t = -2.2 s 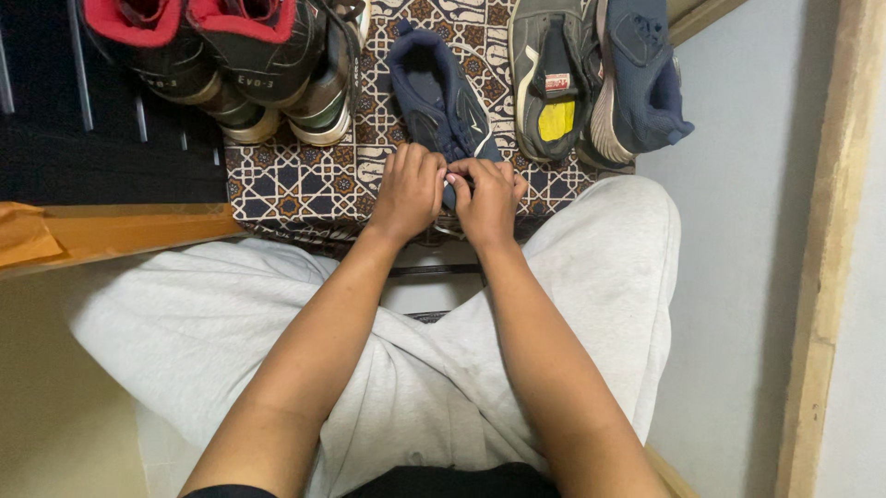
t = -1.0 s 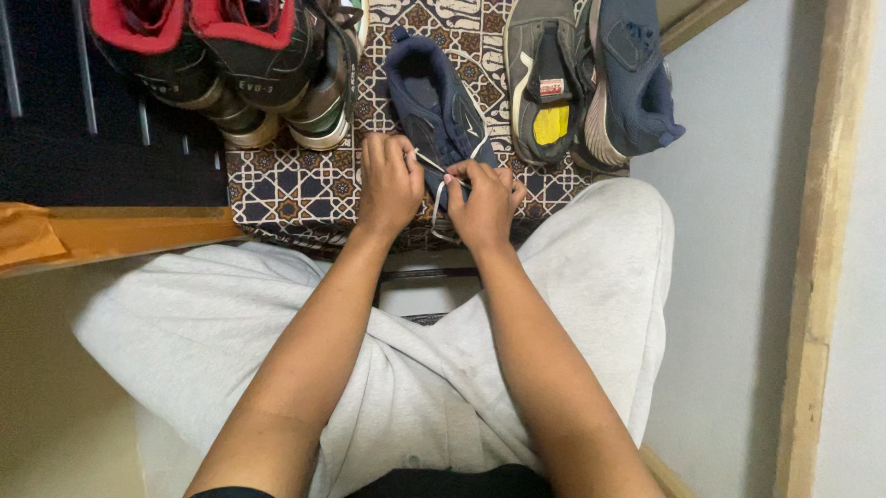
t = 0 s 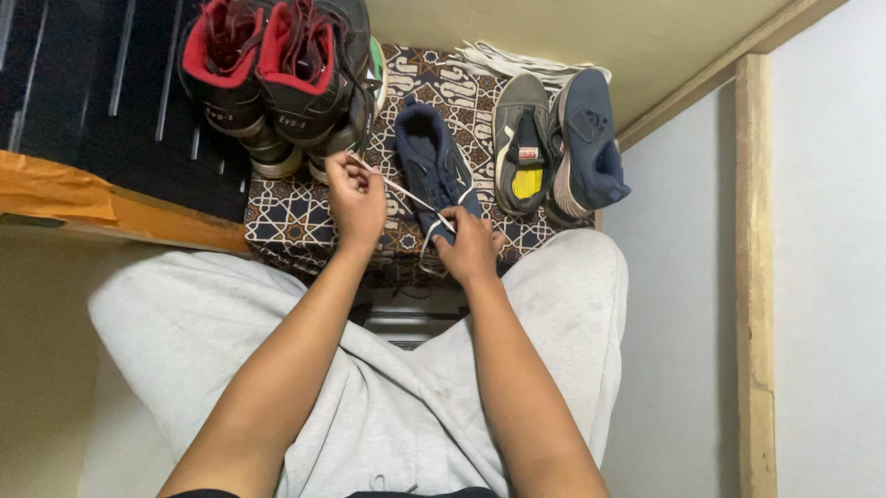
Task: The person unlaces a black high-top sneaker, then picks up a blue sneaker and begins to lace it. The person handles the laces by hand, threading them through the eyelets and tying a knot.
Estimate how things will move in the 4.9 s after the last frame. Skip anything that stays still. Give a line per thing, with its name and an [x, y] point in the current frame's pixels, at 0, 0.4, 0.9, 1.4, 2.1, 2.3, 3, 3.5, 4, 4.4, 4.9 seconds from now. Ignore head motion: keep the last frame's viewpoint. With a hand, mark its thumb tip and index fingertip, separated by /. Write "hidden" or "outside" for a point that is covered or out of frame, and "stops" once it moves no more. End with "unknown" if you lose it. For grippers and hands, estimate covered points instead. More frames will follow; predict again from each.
white shoelace: [419, 202] [353, 203] [425, 222] [426, 230] [406, 202] [415, 201] [423, 210] [406, 191] [424, 214] [415, 211] [427, 211]
left hand: [376, 169]/[358, 158] [218, 159]/[183, 146] [401, 218]/[398, 201] [422, 219]/[415, 207] [337, 170]/[332, 168] [370, 186]/[359, 169] [396, 195]/[395, 191] [362, 183]/[352, 167] [417, 215]/[413, 210] [393, 201]/[387, 196] [406, 203]/[389, 184]
right hand: [435, 240]/[445, 215] [452, 232]/[459, 211] [450, 246]/[466, 235] [430, 246]/[426, 243] [445, 244]/[456, 221] [444, 243]/[457, 220] [438, 246]/[442, 213] [440, 243]/[452, 208] [447, 236]/[476, 207] [442, 226]/[450, 227] [448, 206]/[459, 198]

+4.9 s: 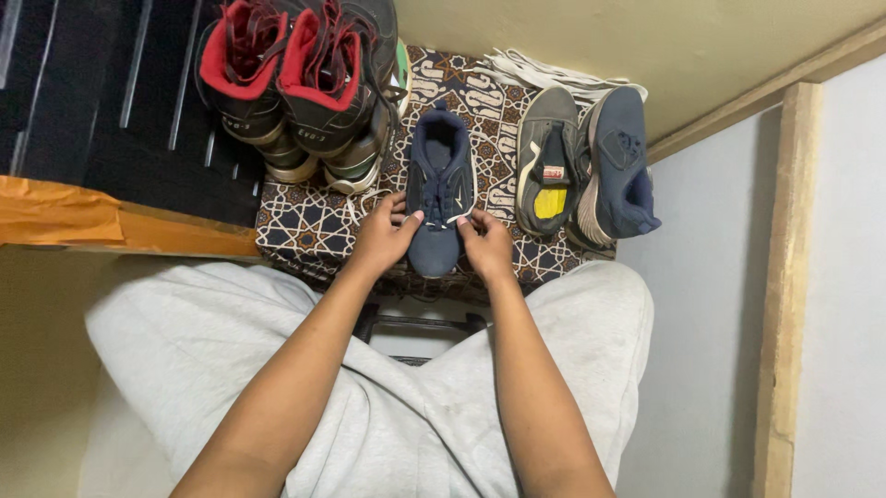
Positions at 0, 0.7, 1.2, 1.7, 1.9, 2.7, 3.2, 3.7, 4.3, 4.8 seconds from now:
white shoelace: [442, 224] [461, 227] [472, 229] [476, 230] [476, 232] [465, 235] [436, 232] [440, 237] [435, 230] [438, 223]
left hand: [421, 216]/[404, 194] [435, 221]/[436, 182] [439, 217]/[438, 186] [442, 233]/[445, 203] [444, 233]/[439, 207] [429, 228]/[427, 222] [331, 192]/[310, 177] [340, 200]/[326, 190] [404, 217]/[412, 210] [429, 220]/[424, 203]
right hand: [463, 220]/[474, 211] [478, 197]/[478, 198] [481, 197]/[489, 182] [524, 181]/[528, 156] [528, 190]/[512, 168] [541, 205]/[535, 198] [545, 198]/[540, 191] [520, 189]/[511, 184] [453, 209]/[452, 200] [444, 215]/[440, 207]

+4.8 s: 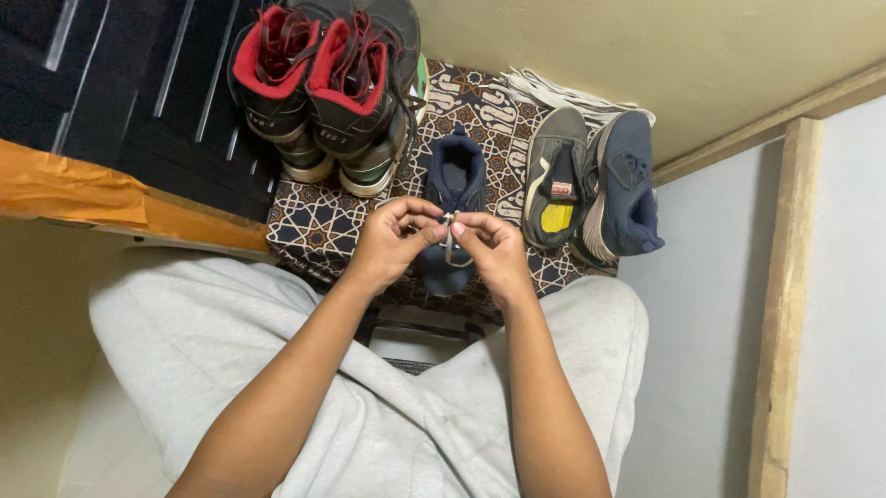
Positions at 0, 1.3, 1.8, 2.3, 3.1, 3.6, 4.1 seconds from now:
white shoelace: [450, 235] [469, 261] [474, 265] [457, 255] [522, 269] [542, 277] [517, 290]
left hand: [442, 232]/[438, 214] [462, 279]/[456, 267] [457, 269]/[457, 204] [458, 273]/[455, 207] [459, 272]/[453, 204] [459, 271]/[452, 203] [470, 254]/[462, 248]
right hand: [457, 227]/[452, 219] [540, 212]/[534, 209] [497, 264]/[520, 257] [470, 251]/[472, 262] [600, 238]/[593, 256] [663, 287]/[645, 304] [607, 246]/[577, 270]

